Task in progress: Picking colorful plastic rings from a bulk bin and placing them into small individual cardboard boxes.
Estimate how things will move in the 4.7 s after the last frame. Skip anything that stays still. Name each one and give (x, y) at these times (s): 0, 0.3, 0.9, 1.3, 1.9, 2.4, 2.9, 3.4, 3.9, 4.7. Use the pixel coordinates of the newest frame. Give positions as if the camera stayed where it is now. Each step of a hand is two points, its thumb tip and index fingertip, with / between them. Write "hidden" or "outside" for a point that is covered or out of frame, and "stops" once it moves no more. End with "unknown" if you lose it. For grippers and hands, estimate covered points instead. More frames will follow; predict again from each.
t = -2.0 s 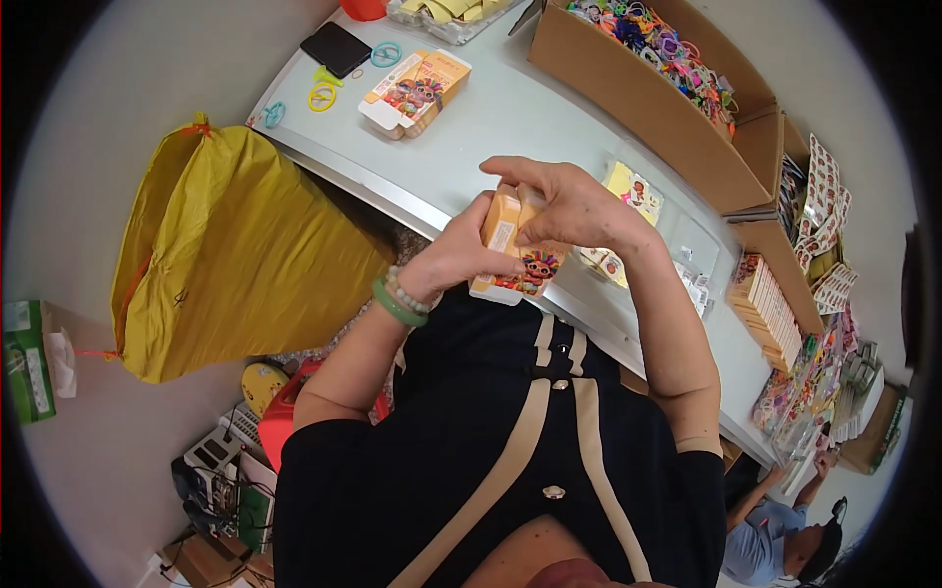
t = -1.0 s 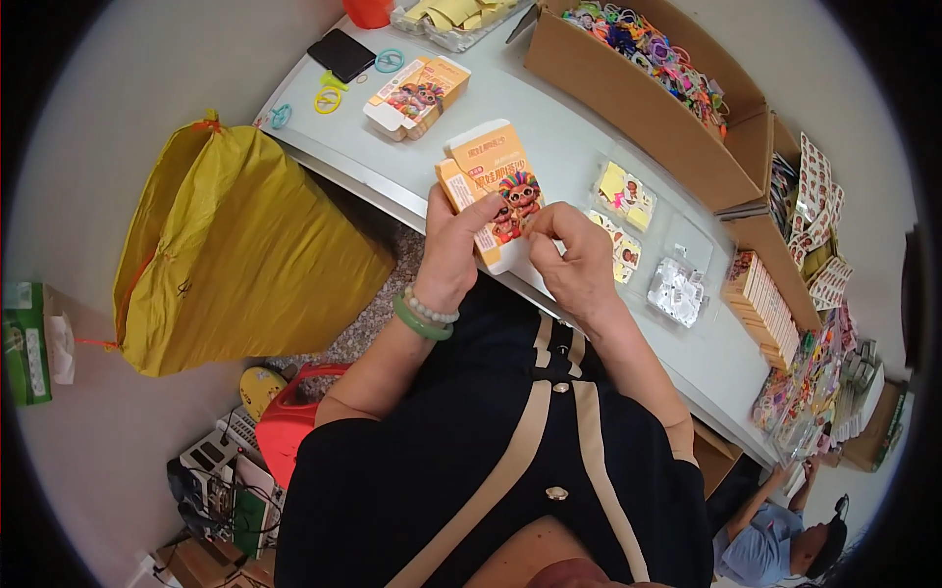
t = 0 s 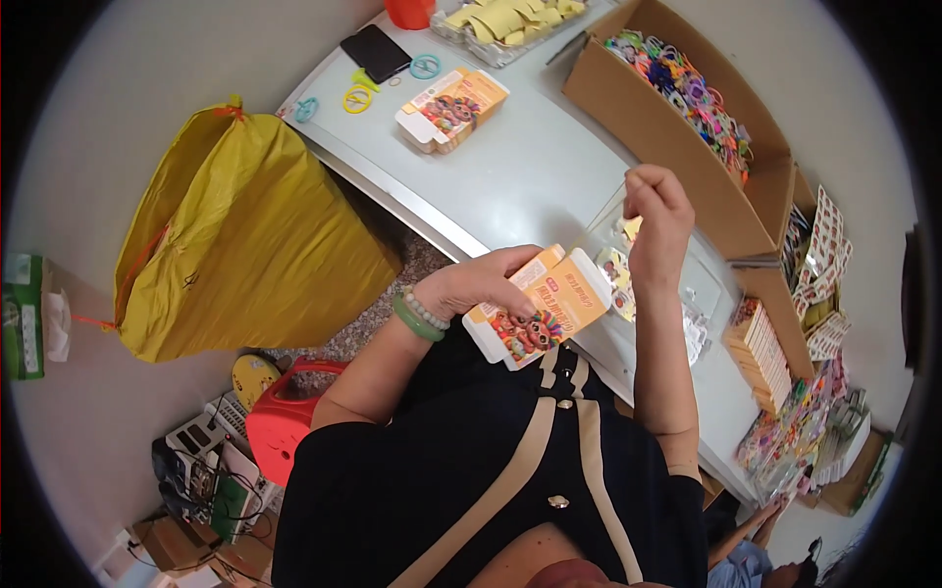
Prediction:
stack of flat orange cartons: (540, 306) (524, 313) (484, 281) (488, 279) (493, 180) (527, 187) (539, 194) (554, 174) (550, 170) (559, 174)
thin rubber band: (608, 210) (642, 135) (429, 79) (386, 101) stops
small orange printed carton: hidden hidden hidden hidden hidden hidden hidden hidden (551, 165) (581, 278)
left hand: (532, 321)/(563, 276) (503, 321)/(559, 265) (459, 286)/(506, 246) (464, 283)/(507, 244) (499, 221)/(463, 159) (548, 240)/(542, 185) (537, 199)/(525, 172) (546, 177)/(526, 157) (537, 168)/(522, 137) (582, 275)/(581, 240)
right hand: (627, 182)/(622, 182) (642, 148)/(641, 148) (437, 71)/(436, 66) (415, 131)/(417, 104) (527, 232)/(532, 202) (563, 193)/(540, 191) (571, 185)/(553, 184) (602, 183)/(617, 162) (591, 225)/(592, 206) (607, 284)/(616, 258)

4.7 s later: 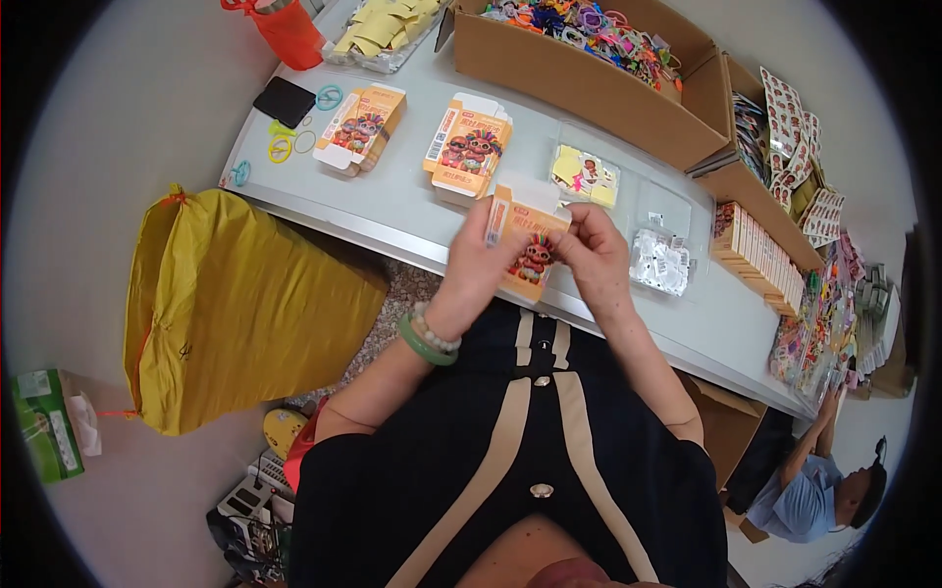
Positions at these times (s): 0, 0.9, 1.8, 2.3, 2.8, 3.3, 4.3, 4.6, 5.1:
small orange printed carton: (525, 240) (528, 238) (541, 286) (534, 285) (538, 314) stops
left hand: (524, 237)/(515, 203) (528, 261)/(500, 189) (533, 264)/(543, 240) (521, 269)/(526, 244) (527, 299)/(531, 283) (529, 289)/(530, 262) (534, 292)/(545, 277) (523, 277)/(532, 277) (525, 290)/(535, 277)
right hand: (553, 237)/(555, 209) (534, 263)/(532, 231) (565, 285)/(554, 252) (548, 291)/(555, 249) (557, 312)/(554, 274) (562, 296)/(563, 283) (574, 294)/(558, 282) (565, 293)/(551, 279) (557, 291)/(548, 275)

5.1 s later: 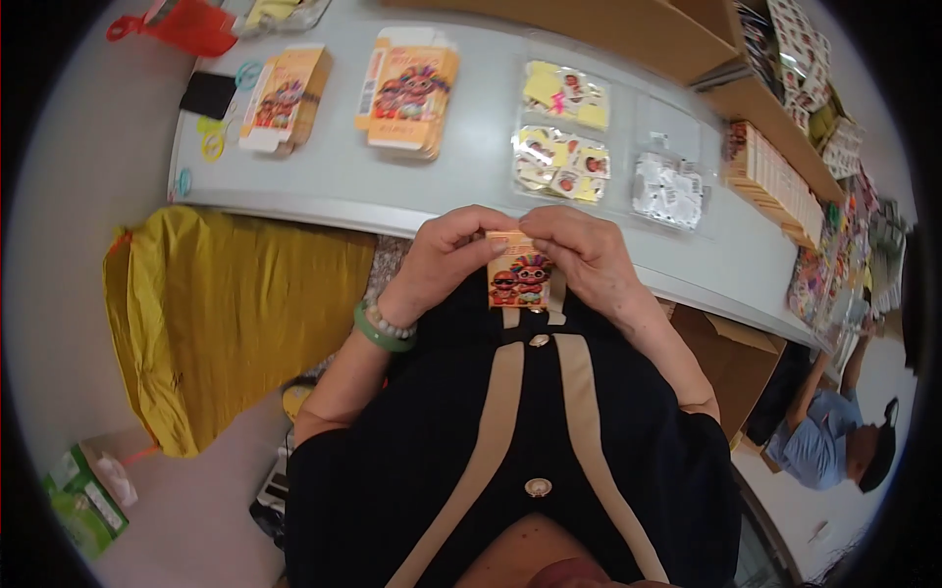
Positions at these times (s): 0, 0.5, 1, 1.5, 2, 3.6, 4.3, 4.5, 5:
small orange printed carton: (520, 270) (605, 164) (595, 119) (605, 124) (590, 116) (544, 160) (569, 176) stops
small flat card packet: hidden hidden hidden (710, 47) (735, 47) hidden hidden hidden hidden
left hand: (499, 248)/(509, 230) (551, 172)/(561, 133) (596, 145)/(600, 111) (606, 147)/(609, 114) (592, 143)/(595, 112) (545, 193)/(546, 151) (567, 207)/(570, 170) stops
right hand: (537, 245)/(523, 228) (601, 196)/(601, 157) (722, 66)/(729, 68) (699, 56)/(698, 44) (743, 62)/(743, 59) (662, 188)/(660, 185) (652, 204)/(651, 192) (648, 215)/(646, 202) (655, 207)/(656, 203)

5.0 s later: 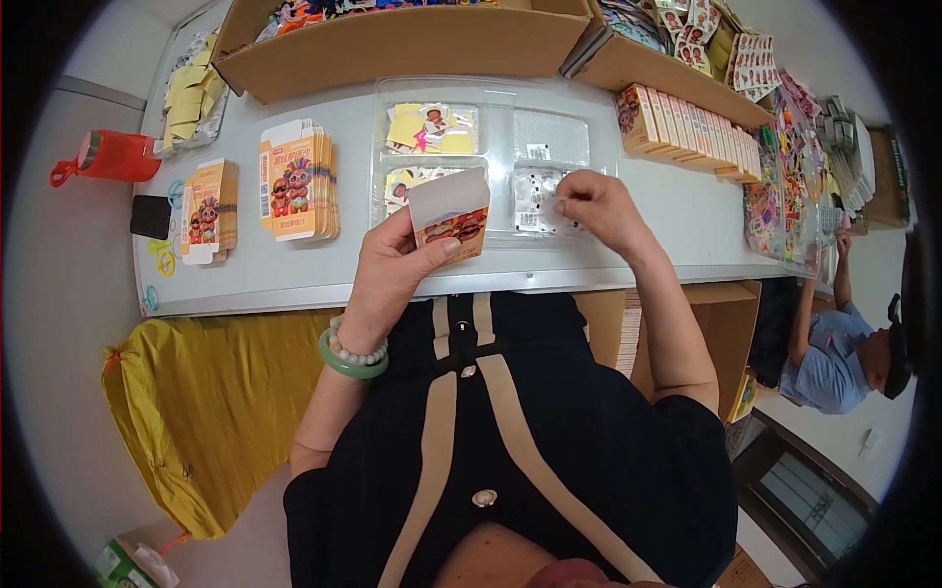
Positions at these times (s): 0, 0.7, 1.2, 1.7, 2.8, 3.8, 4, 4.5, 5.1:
small orange printed carton: (450, 216) (452, 235) (379, 254) (405, 236) (417, 179) (437, 208) (439, 205) (438, 190) (400, 199)
tiny clear packet: (561, 204) (473, 213) hidden hidden hidden hidden hidden hidden hidden
pink-orange plastic ring: hidden hidden hidden hidden hidden hidden hidden outside (455, 25)
left hand: (454, 244)/(454, 207) (461, 263)/(461, 234) (382, 276)/(377, 236) (411, 265)/(406, 235) (423, 198)/(417, 164) (435, 235)/(432, 194) (436, 234)/(433, 193) (439, 217)/(434, 184) (419, 221)/(404, 179)
right hand: (564, 205)/(565, 201) (493, 225)/(486, 207) (443, 208)/(443, 199) (448, 208)/(443, 199) (504, 53)/(500, 41) (502, 37)/(506, 32) (443, 15)/(440, 13) outside outside

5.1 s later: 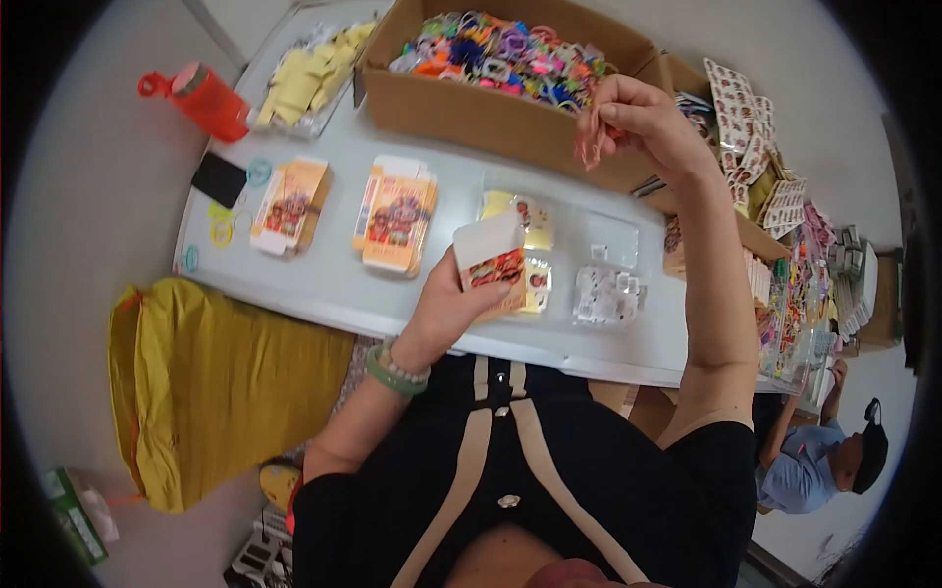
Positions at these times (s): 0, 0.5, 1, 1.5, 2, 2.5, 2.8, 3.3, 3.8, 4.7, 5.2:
small orange printed carton: (492, 263) (517, 309) (513, 360) (524, 363) (515, 370) (511, 367) (502, 364) (501, 374) stops
pink-orange plastic ring: (590, 140) (533, 297) hidden hidden hidden hidden hidden hidden hidden hidden hidden
left hand: (505, 287)/(498, 247) (523, 342)/(527, 301) (524, 387)/(535, 359) (525, 392)/(543, 362) (519, 392)/(531, 357) (495, 354)/(509, 349) (488, 344)/(499, 344) (487, 352)/(501, 344) (488, 347)/(501, 338) (487, 359)/(503, 342) (498, 366)/(510, 339)
right hand: (599, 108)/(601, 114) (548, 279)/(547, 278) (533, 362)/(510, 338) (538, 355)/(530, 316) (546, 355)/(532, 352) (533, 359)/(516, 344) (524, 349)/(505, 329) (517, 361)/(506, 349) (515, 351)/(511, 346) (527, 356)/(515, 342) (525, 363)/(516, 345)

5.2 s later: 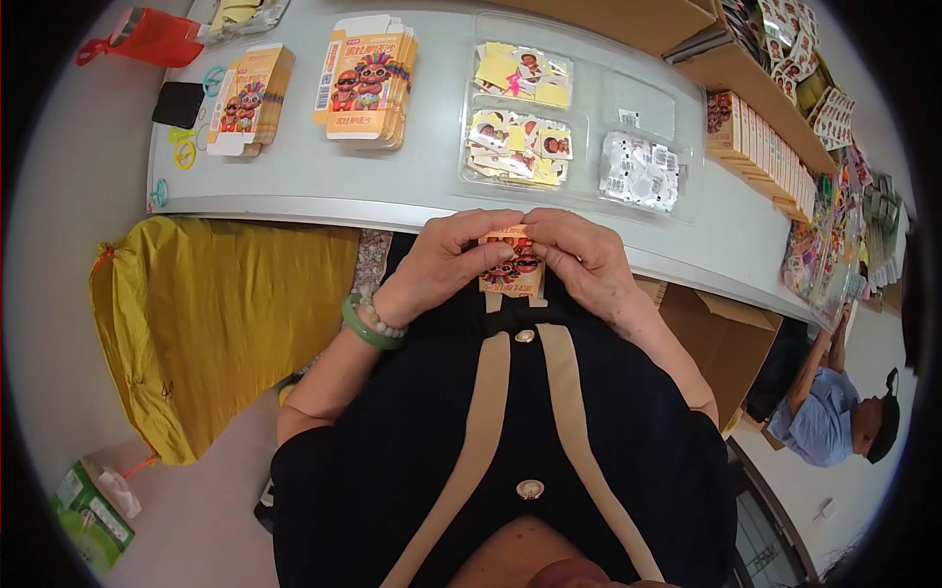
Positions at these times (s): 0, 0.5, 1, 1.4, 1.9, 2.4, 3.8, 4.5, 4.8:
small orange printed carton: (511, 262) (653, 125) (703, 103) (714, 117) stops
small orange printed carton: hidden hidden hidden (366, 71) (361, 79) (479, 128) (483, 172) (497, 217) (490, 191)
left hand: (507, 253)/(522, 219) (518, 158)/(533, 128) (499, 212)/(513, 190) (502, 170)/(497, 142) (382, 127)/(322, 79) (464, 173)/(404, 102) (479, 186)/(492, 155) (417, 182)/(505, 155) (449, 138)/(477, 135)
right hand: (542, 249)/(529, 226) (665, 166)/(686, 136) (710, 118)/(719, 122) (698, 119)/(702, 102) (599, 125)/(596, 112) (514, 140)/(498, 132) (498, 180)/(493, 127) (549, 215)/(525, 175) (513, 183)/(505, 179)

